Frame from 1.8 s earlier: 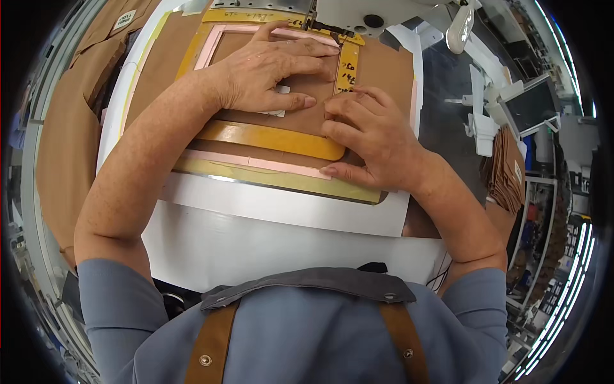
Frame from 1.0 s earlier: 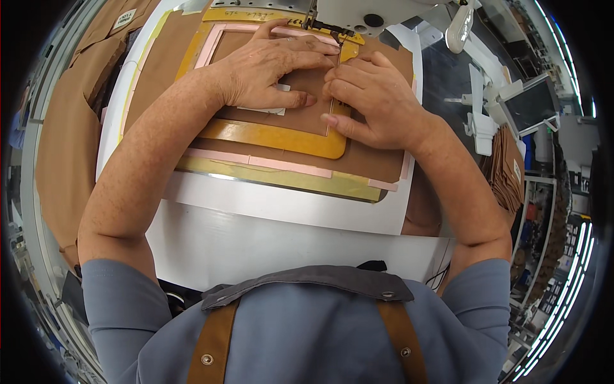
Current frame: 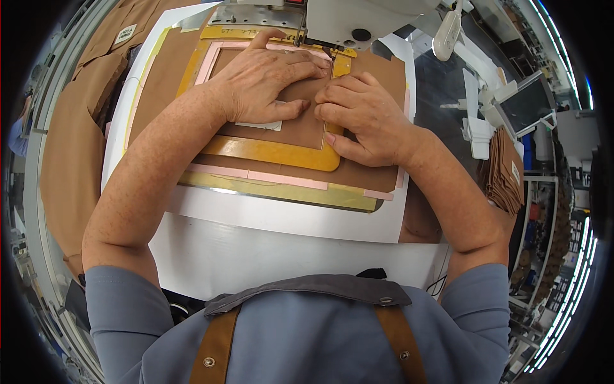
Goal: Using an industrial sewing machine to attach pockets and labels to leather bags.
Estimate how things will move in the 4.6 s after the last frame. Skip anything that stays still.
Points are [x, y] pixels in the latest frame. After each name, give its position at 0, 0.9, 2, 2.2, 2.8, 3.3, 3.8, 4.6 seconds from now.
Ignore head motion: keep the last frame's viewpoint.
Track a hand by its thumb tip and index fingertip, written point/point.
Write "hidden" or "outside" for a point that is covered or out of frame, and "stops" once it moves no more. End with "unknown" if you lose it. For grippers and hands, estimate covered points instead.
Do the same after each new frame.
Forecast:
thread snips with black cord: hidden hidden hidden hidden [481, 235] [477, 225] [490, 195] [358, 82]
left hand: [291, 99]/[317, 71] [301, 98]/[319, 73] [302, 104]/[319, 77] [302, 102]/[319, 71] [283, 90]/[302, 64] [294, 101]/[314, 70] [307, 106]/[321, 75] [314, 107]/[326, 74]
right hand: [330, 136]/[322, 118] [326, 136]/[320, 118] [321, 139]/[320, 119] [326, 137]/[324, 118] [490, 218]/[492, 216] [475, 237]/[478, 236] [490, 203]/[491, 194] [352, 87]/[359, 74]

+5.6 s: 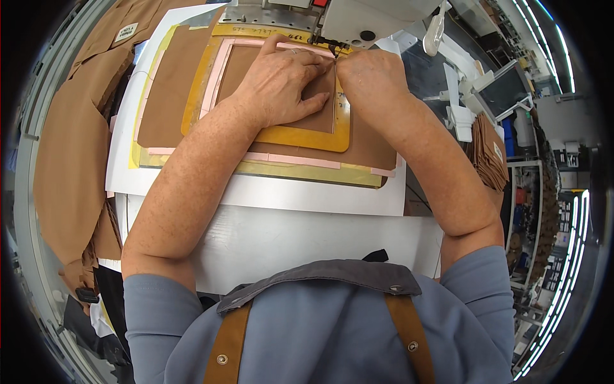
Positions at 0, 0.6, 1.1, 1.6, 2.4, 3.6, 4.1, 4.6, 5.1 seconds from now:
thread snips with black cord: [342, 60] [449, 123] hidden hidden hidden hidden hidden hidden hidden
left hand: [318, 96]/[320, 71] [323, 96]/[328, 60] [318, 96]/[326, 60] [319, 96]/[326, 64] [315, 99]/[326, 69] [314, 101]/[325, 64] [313, 100]/[323, 70] [313, 99]/[326, 69] [310, 98]/[327, 74]
right hand: [354, 79]/[350, 75] [445, 123]/[446, 116] [394, 84]/[397, 78] [345, 55]/[363, 60] [353, 54]/[365, 62] [331, 90]/[336, 74] [331, 101]/[338, 87] [333, 123]/[333, 112] [329, 133]/[332, 115]

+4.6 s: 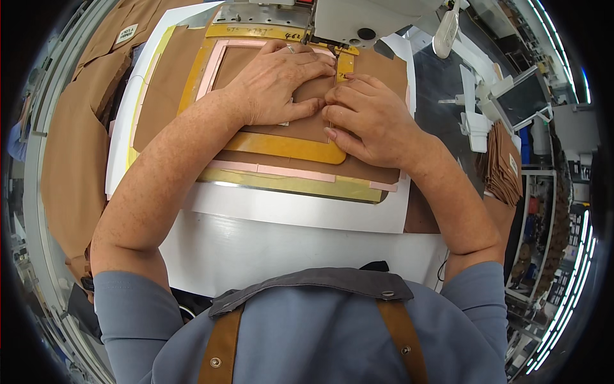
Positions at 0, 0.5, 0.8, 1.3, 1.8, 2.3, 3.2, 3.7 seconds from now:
brown panel with labeled pocket: [273, 104] [273, 104] [273, 104] [279, 93] [280, 72] [281, 50] [283, 40] [296, 36]
left hand: [312, 103]/[328, 70] [309, 102]/[328, 76] [315, 100]/[326, 74] [313, 92]/[327, 64] [315, 94]/[323, 78] [306, 89]/[318, 71] [306, 82]/[314, 60] [232, 84]/[220, 53]
right hand: [331, 131]/[332, 118] [327, 140]/[330, 121] [326, 140]/[330, 121] [326, 132]/[330, 117] [332, 113]/[335, 101] [340, 96]/[343, 82] [343, 91]/[340, 65] [388, 90]/[396, 71]

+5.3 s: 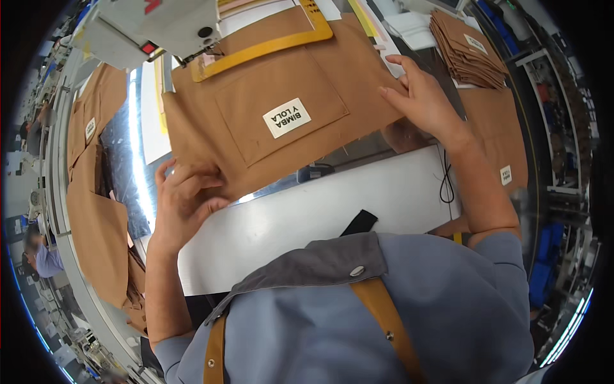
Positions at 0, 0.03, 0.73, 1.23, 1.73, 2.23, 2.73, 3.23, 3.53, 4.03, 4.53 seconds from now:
brown panel with labeled pocket: [276, 101] [277, 103] [277, 115] [276, 115] [275, 118] [268, 128] [262, 99] [257, 76] [270, 82] [442, 88] [471, 145]
left hand: [221, 188]/[212, 178] [230, 202]/[218, 189] [255, 216]/[239, 179] [256, 207]/[248, 171] [246, 206]/[243, 181] [244, 202]/[246, 194] [188, 142]/[189, 147] [148, 84]/[156, 87] [154, 86]/[160, 93] [372, 123]/[380, 116] [463, 234]/[488, 232]
right hand: [382, 82]/[389, 55] [385, 94]/[393, 64] [386, 98]/[398, 68] [345, 115]/[354, 73] [366, 87]/[386, 61] [349, 171]/[333, 119] [337, 111]/[340, 102] [290, 41]/[305, 49] [325, 49]/[334, 53] [505, 62]/[498, 52] [530, 182]/[530, 172]

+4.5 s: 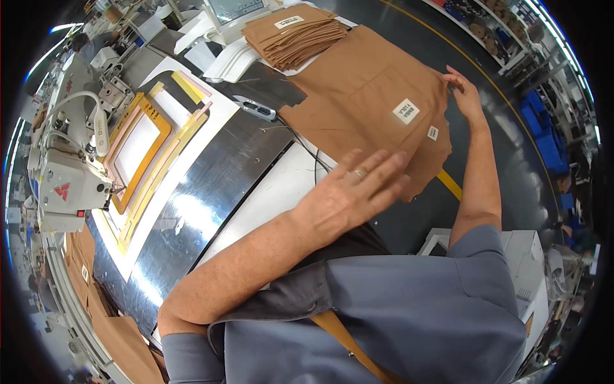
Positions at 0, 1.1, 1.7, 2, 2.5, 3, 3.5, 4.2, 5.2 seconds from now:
brown panel with labeled pocket: [369, 101] [338, 85] stops
white backing strip: hidden [229, 67] [228, 68] [217, 76] [159, 197] [152, 185] [153, 174] stops
left hand: [373, 198]/[398, 177] [227, 243]/[200, 219] [229, 242]/[202, 216] [211, 231]/[186, 210] [151, 208]/[153, 208] [140, 209]/[131, 208] [178, 206]/[143, 188] [175, 205]/[144, 191] [174, 193]/[136, 187]
right hand: [449, 83]/[442, 75] [231, 62]/[235, 56] [230, 59]/[231, 58] [209, 69]/[210, 64] [179, 199]/[161, 180] [186, 197]/[171, 157] [182, 192]/[169, 149] [180, 190]/[170, 147] [191, 151]/[189, 119]

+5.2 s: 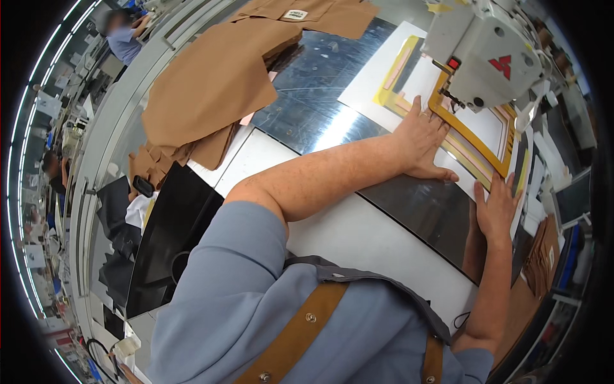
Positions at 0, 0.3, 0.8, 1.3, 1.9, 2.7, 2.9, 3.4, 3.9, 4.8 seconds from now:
plain brown panel: [213, 84] [213, 84] [228, 85] [413, 209] [422, 205] [433, 197] [436, 199] [433, 203] [432, 206] [431, 236]
left hand: [452, 178]/[446, 116] [362, 103]/[348, 87] [320, 89]/[315, 89] [407, 158]/[408, 120] [395, 115]/[390, 94] [396, 104]/[399, 87] [412, 111]/[413, 95] [395, 112]/[396, 107] [402, 116]/[405, 106] [382, 196]/[399, 210]
right hand: [476, 183]/[497, 173] [486, 196]/[505, 183] [464, 201]/[461, 187] [478, 195]/[476, 186] [493, 192]/[492, 201] [501, 173]/[500, 177] [501, 175]/[500, 176] [499, 179]/[499, 181] [500, 180]/[502, 174] [492, 186]/[493, 170]

